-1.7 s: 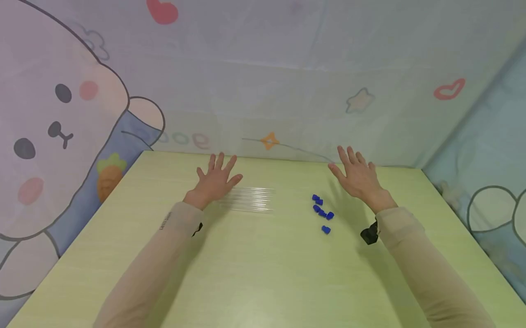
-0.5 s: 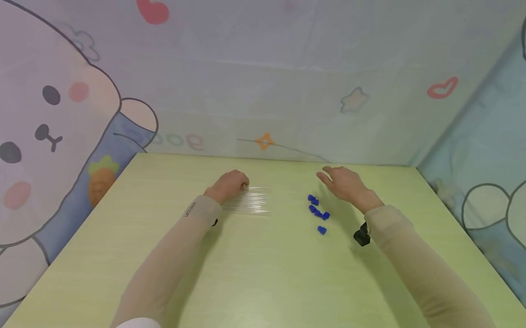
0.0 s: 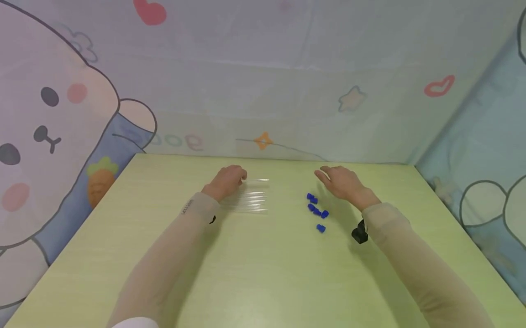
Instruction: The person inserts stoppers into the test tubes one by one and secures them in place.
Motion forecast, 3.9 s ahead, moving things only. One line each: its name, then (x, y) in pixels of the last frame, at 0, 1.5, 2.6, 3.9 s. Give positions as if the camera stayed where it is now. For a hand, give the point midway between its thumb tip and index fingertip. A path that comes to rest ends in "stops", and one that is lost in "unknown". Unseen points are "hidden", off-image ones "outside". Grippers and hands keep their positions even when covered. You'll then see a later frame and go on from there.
clear glass test tube: (244, 181) (244, 175) (242, 173) (246, 169)
blue stopper: (310, 197) (310, 197) (310, 193) (314, 161)
left hand: (242, 181) (241, 174) (240, 173) (244, 170)
right hand: (314, 171) (309, 181) (306, 193) (309, 162)

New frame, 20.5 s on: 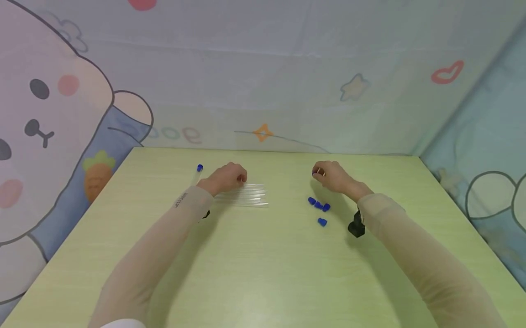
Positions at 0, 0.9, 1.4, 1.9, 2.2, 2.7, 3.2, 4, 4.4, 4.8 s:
clear glass test tube: (242, 184) (248, 171) (258, 166) (262, 164) (264, 164) (264, 164) (265, 164) (267, 165) stops
blue stopper: hidden (315, 157) (304, 157) (297, 161) (294, 163) stops
left hand: (243, 183) (250, 171) (259, 168) (261, 168) (263, 167) (264, 167) (264, 167) (266, 168) (267, 169) (270, 171)
right hand: (308, 175) (309, 157) (300, 158) (294, 161) (290, 163) stops

